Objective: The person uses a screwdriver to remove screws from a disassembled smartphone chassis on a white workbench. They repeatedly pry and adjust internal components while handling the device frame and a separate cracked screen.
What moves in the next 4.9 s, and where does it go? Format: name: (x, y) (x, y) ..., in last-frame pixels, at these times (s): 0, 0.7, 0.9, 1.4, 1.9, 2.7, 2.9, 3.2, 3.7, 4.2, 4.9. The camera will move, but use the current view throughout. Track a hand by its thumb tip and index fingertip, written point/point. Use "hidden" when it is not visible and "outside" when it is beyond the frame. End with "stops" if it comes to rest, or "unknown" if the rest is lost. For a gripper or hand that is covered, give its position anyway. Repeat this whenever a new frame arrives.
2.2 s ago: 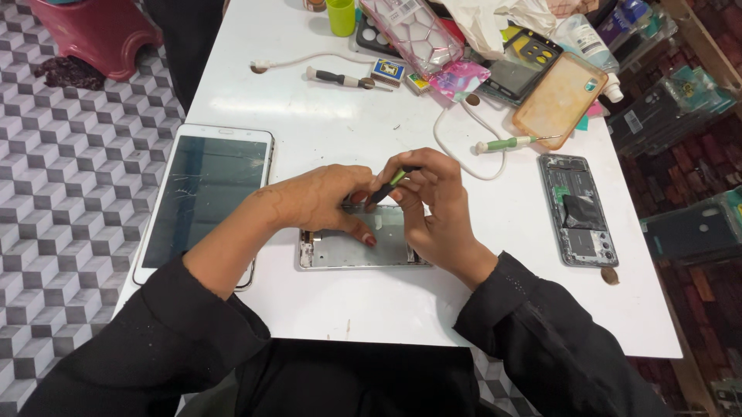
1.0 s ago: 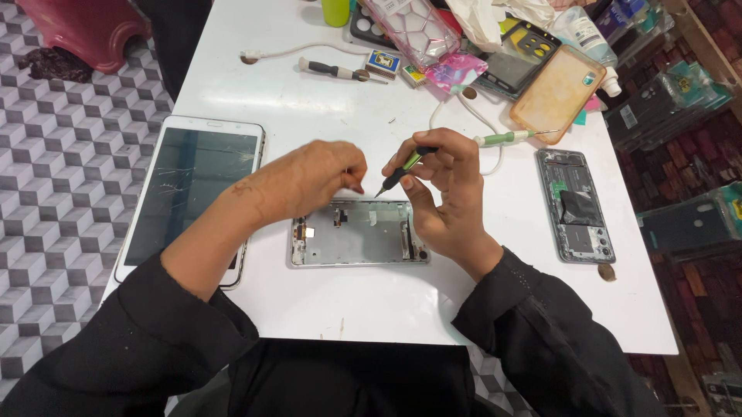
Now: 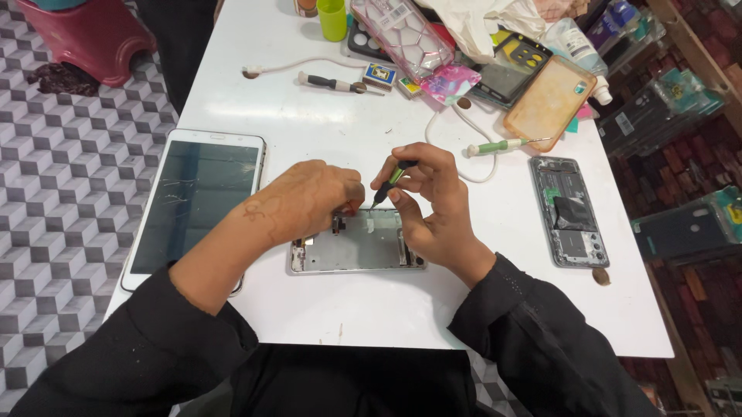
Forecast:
black and green screwdriver: (392, 181) (389, 182) (390, 182) (390, 181) (387, 180) (389, 192) (389, 192) (388, 188) (387, 176) (376, 186) (368, 189)
silver smartphone chassis: (356, 241) (356, 245) (355, 245) (354, 247) (359, 261) stops
left hand: (329, 208)/(347, 211) (339, 205)/(349, 213) (337, 208)/(348, 212) (335, 214)/(354, 211) (333, 190)/(340, 188) (326, 206)/(323, 197) (317, 201)/(315, 198) (313, 167)/(300, 160) (310, 148)/(304, 146) (324, 231)/(305, 208) (310, 215)/(337, 215)
right hand: (393, 191)/(398, 151) (391, 189)/(397, 148) (391, 189)/(399, 147) (394, 188)/(401, 142) (390, 189)/(398, 143) (405, 204)/(388, 141) (406, 203)/(385, 138) (400, 202)/(382, 137) (385, 185)/(412, 132) (373, 197)/(393, 147) (373, 202)/(384, 151)

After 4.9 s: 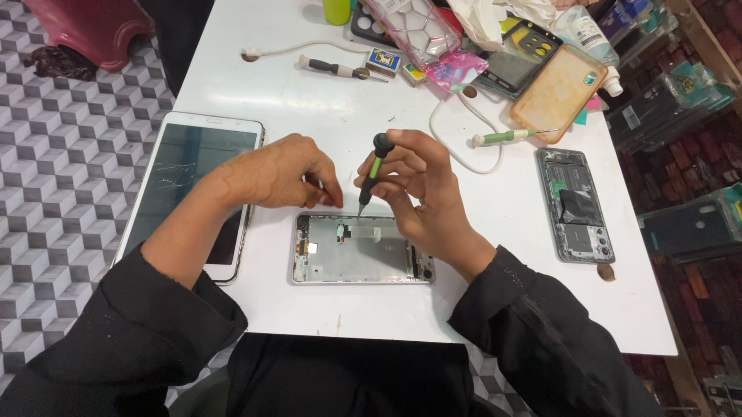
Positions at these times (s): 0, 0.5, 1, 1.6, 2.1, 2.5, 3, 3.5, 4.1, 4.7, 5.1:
left hand: (313, 202)/(341, 203) (332, 216)/(342, 213) (332, 221)/(341, 216) (334, 218)/(344, 212) (343, 250)/(357, 213) (348, 240)/(354, 211) (347, 238)/(356, 213) (347, 238)/(346, 215) (352, 233)/(346, 212) (347, 235)/(353, 210) (350, 228)/(349, 207)
right hand: (377, 189)/(390, 136) (377, 185)/(387, 137) (376, 187)/(388, 140) (379, 194)/(384, 140) (382, 189)/(392, 152) (383, 188)/(395, 149) (378, 193)/(391, 147) (371, 199)/(385, 154) (372, 191)/(389, 146) (382, 189)/(392, 153) (383, 185)/(397, 149)

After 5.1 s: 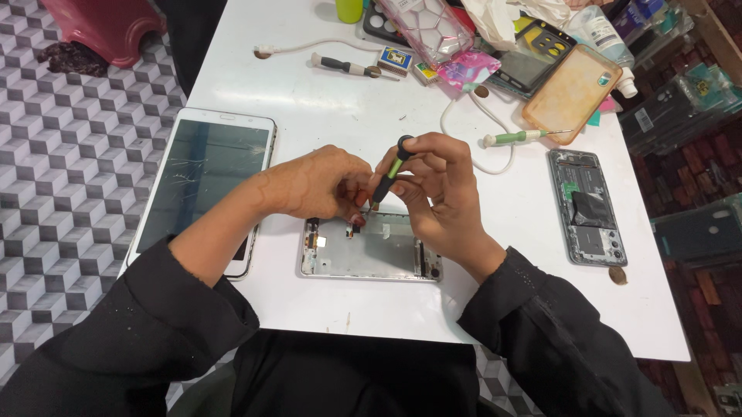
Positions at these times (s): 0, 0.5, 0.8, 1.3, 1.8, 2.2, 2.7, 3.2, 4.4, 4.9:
black and green screwdriver: (390, 175) (390, 174) (386, 177) (385, 178) (386, 178) (383, 180) (385, 181) (392, 177) (420, 167) (422, 165)
left hand: (359, 226)/(359, 205) (359, 228)/(363, 210) (353, 222)/(362, 211) (357, 226)/(362, 212) (357, 226)/(363, 212) (359, 223)/(362, 208) (355, 222)/(358, 209) (358, 222)/(358, 212) (360, 210)/(365, 215) (357, 209)/(366, 213)
right hand: (395, 183)/(411, 147) (394, 181)/(408, 145) (377, 193)/(402, 147) (382, 189)/(399, 147) (392, 189)/(399, 148) (380, 194)/(396, 154) (390, 192)/(401, 153) (394, 188)/(412, 146) (419, 176)/(459, 143) (419, 174)/(456, 143)

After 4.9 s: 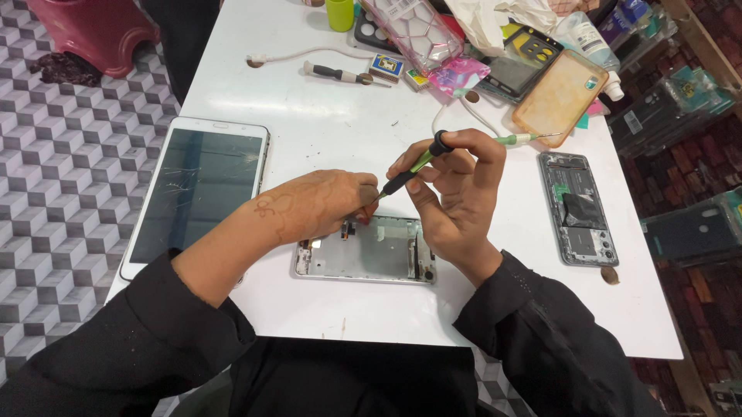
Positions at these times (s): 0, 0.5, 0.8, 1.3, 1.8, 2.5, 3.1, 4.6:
black and green screwdriver: (412, 169) (400, 171) (396, 175) (393, 183) (395, 179) (356, 182) (346, 181) (333, 192)
left hand: (350, 214)/(358, 218) (315, 149)/(333, 145) (309, 130)/(311, 128) (305, 131)/(313, 131) (346, 200)/(341, 190) (355, 175)/(347, 165) (331, 215)/(340, 199) (335, 215)/(344, 199)
right hand: (410, 178)/(444, 147) (406, 182)/(429, 141) (403, 184)/(418, 145) (405, 191)/(403, 154) (411, 193)/(396, 153) (354, 200)/(379, 159) (350, 201)/(364, 157) (323, 213)/(334, 169)

